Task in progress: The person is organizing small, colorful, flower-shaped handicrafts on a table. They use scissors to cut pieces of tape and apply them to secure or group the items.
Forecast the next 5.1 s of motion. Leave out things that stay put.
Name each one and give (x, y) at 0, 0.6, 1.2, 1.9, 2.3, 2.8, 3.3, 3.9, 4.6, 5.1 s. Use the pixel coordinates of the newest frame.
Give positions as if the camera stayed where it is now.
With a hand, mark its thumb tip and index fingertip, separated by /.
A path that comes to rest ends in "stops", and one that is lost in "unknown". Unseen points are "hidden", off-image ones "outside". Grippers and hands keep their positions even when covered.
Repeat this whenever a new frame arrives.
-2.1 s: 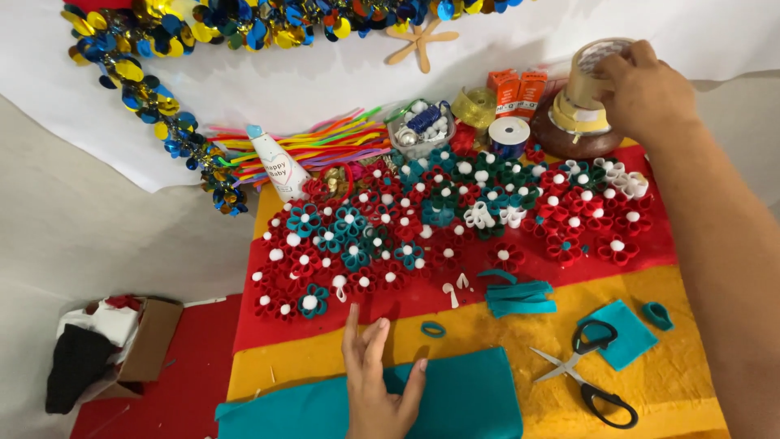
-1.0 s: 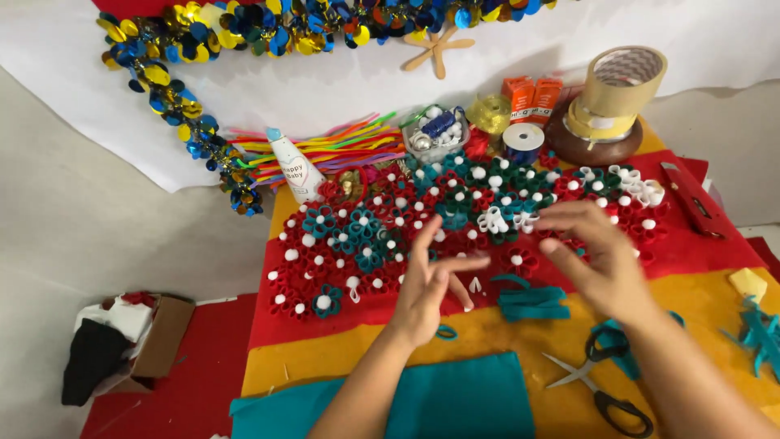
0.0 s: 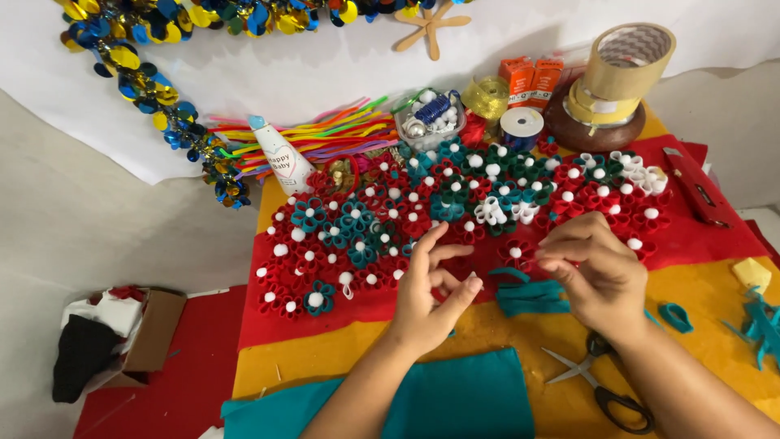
black-handled scissors: (587, 371) (587, 371) (587, 371) (601, 372) (687, 339) (482, 302) (467, 312) stops
piece of clear tape: (526, 260) (475, 270) (430, 236) (424, 237) (429, 241) (423, 236) (433, 242) (444, 250) (444, 256) (450, 257)
left hand: (474, 282)/(447, 228) (470, 268)/(466, 266) (429, 253)/(422, 245) (423, 252)/(415, 244) (423, 255)/(392, 217) (426, 245)/(415, 245) (429, 253)/(419, 250) (440, 256)/(430, 259) (444, 263)/(432, 263) (446, 263)/(437, 261)
right hand: (542, 266)/(542, 261) (499, 277)/(485, 258) unknown

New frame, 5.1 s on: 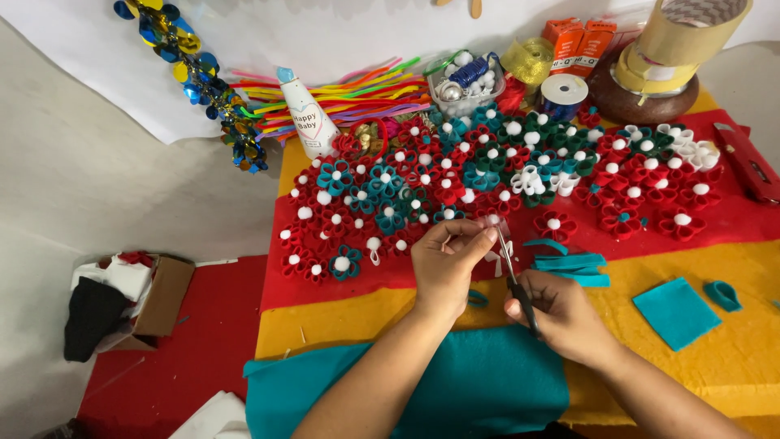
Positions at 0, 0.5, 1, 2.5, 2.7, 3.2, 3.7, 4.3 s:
left hand: (492, 233)/(481, 230) (493, 235)/(483, 232) (479, 224)/(471, 228) (491, 236)/(487, 230) stops

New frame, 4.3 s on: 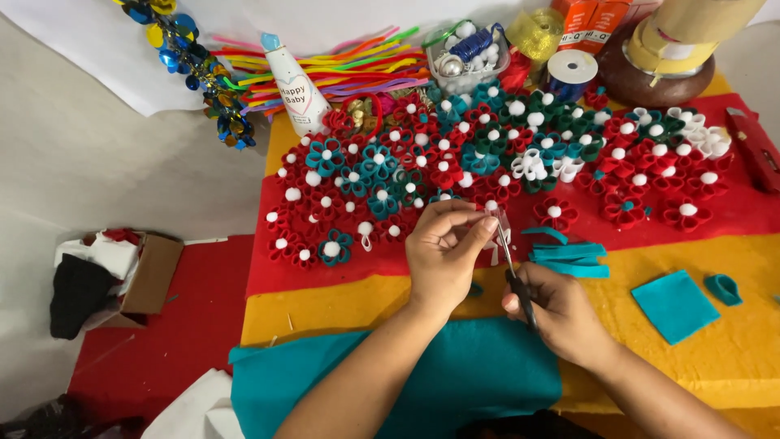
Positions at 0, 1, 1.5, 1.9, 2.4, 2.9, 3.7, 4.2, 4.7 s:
black-handled scissors: (513, 276) (510, 284) (504, 300) (570, 332) (535, 358) (530, 354) (530, 354) (532, 354) (651, 325)
piece of clear tape: (497, 223) (483, 209) (470, 201) (480, 206) (504, 229) (521, 232) (504, 229) (489, 213) (516, 229)
left hand: (491, 224)/(486, 216) (474, 217)/(469, 214) (458, 211)/(459, 207) (470, 211)/(470, 206) (493, 229)/(495, 213) (513, 239)/(490, 189) (493, 228)/(512, 225) (489, 219)/(493, 202) (508, 238)/(514, 223)
right hand: (504, 298)/(513, 306) (502, 314)/(501, 300) (496, 324)/(510, 286) (550, 344)/(579, 319) (566, 380)/(538, 329) (559, 235)/(545, 229) (634, 245)/(615, 277) (555, 374)/(549, 341) (660, 364)/(674, 356)

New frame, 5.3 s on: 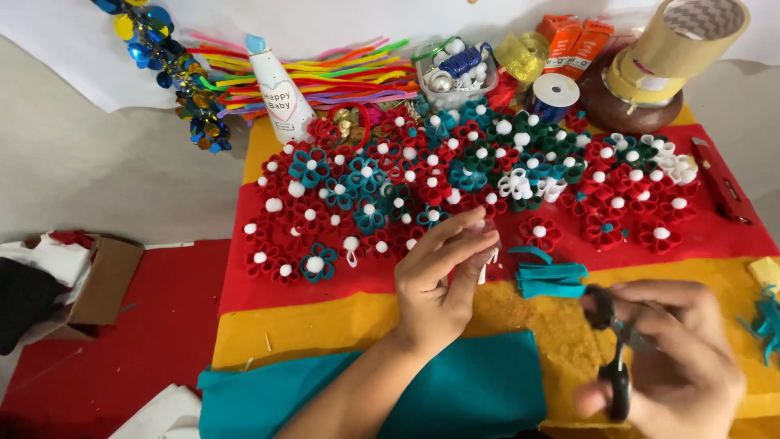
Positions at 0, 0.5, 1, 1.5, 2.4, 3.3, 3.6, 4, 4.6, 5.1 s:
black-handled scissors: (615, 341) (522, 300) (520, 300) (526, 313) (528, 340) (523, 375) stops
piece of clear tape: (490, 233) (491, 242) (500, 247) (487, 240) (486, 243) (523, 267) (529, 280) (524, 282) (561, 269) (583, 277)
left hand: (486, 251)/(490, 236) (488, 253)/(491, 237) (500, 262)/(500, 238) (489, 257)/(486, 226) (485, 258)/(484, 228) (508, 275)/(521, 256) (517, 285)/(533, 266) (516, 293)/(511, 241) (565, 365)/(547, 251) (574, 374)/(594, 293)
right hand: (570, 398)/(590, 314) (522, 331)/(513, 326) (524, 334)/(509, 328) (530, 342)/(520, 335) (514, 363)/(523, 328) (536, 282)/(531, 259) (537, 275)/(537, 272) (563, 286)/(558, 278) (560, 301)/(589, 231) (591, 295)/(629, 232)

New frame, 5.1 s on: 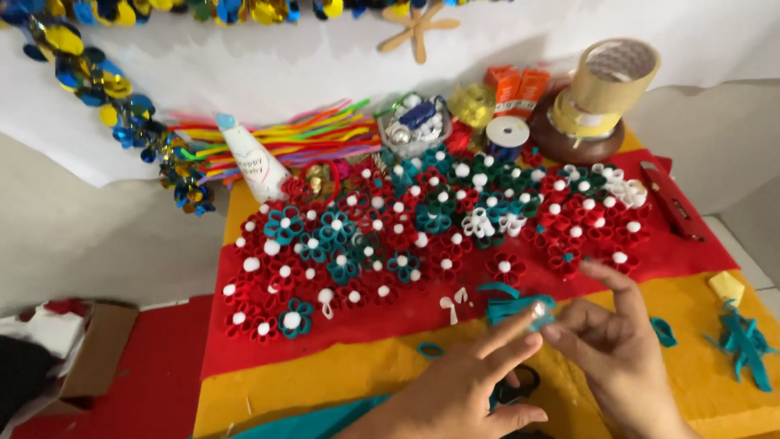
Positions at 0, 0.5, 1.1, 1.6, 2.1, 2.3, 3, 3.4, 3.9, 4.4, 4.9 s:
piece of clear tape: (539, 313) (641, 379) hidden hidden hidden (645, 384) hidden hidden hidden (510, 252) hidden
narrow teal felt strip: (500, 287) (500, 287) (500, 287) (500, 287) (500, 287) (500, 287) (500, 287) (500, 287) (500, 287) (492, 323) (488, 334)
left hand: (540, 414)/(536, 334) (477, 317)/(444, 266) (461, 294)/(435, 259) (443, 278)/(422, 248) (463, 292)/(454, 275) (455, 289)/(451, 273) (452, 287)/(443, 271) (451, 286)/(443, 271) (456, 291)/(446, 273) (483, 320)/(480, 314) (487, 328)/(485, 314)
right hand: (552, 330)/(581, 265) (609, 384)/(638, 322) (583, 398)/(609, 318) (610, 405)/(622, 330) (618, 396)/(657, 316) (621, 392)/(665, 315) (607, 415)/(631, 330) (558, 325)/(587, 258) (518, 282)/(508, 229) (503, 332)/(525, 251) (502, 346)/(530, 314)

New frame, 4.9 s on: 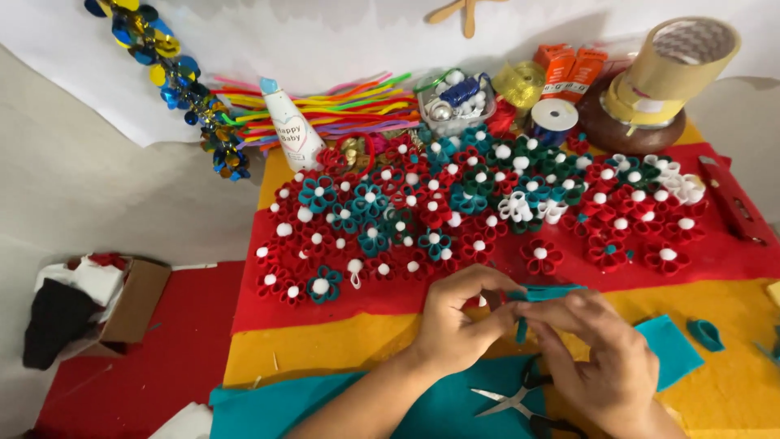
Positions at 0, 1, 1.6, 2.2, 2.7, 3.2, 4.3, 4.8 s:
narrow teal felt strip: (520, 317) (530, 308) (538, 312) (535, 306) (530, 303) (534, 310) (534, 299) (539, 314)
left hand: (524, 308)/(523, 294) (522, 305)/(534, 296) (530, 322)/(548, 301) (530, 313)/(527, 293) (518, 298)/(528, 286) (522, 308)/(537, 301) (530, 312)/(531, 283) (530, 314)/(535, 301)
right hand: (538, 328)/(575, 297) (537, 327)/(592, 298) (541, 312)/(564, 304) (551, 318)/(587, 311) (544, 323)/(584, 310) (537, 314)/(573, 307) (551, 328)/(605, 294) (549, 338)/(603, 294)

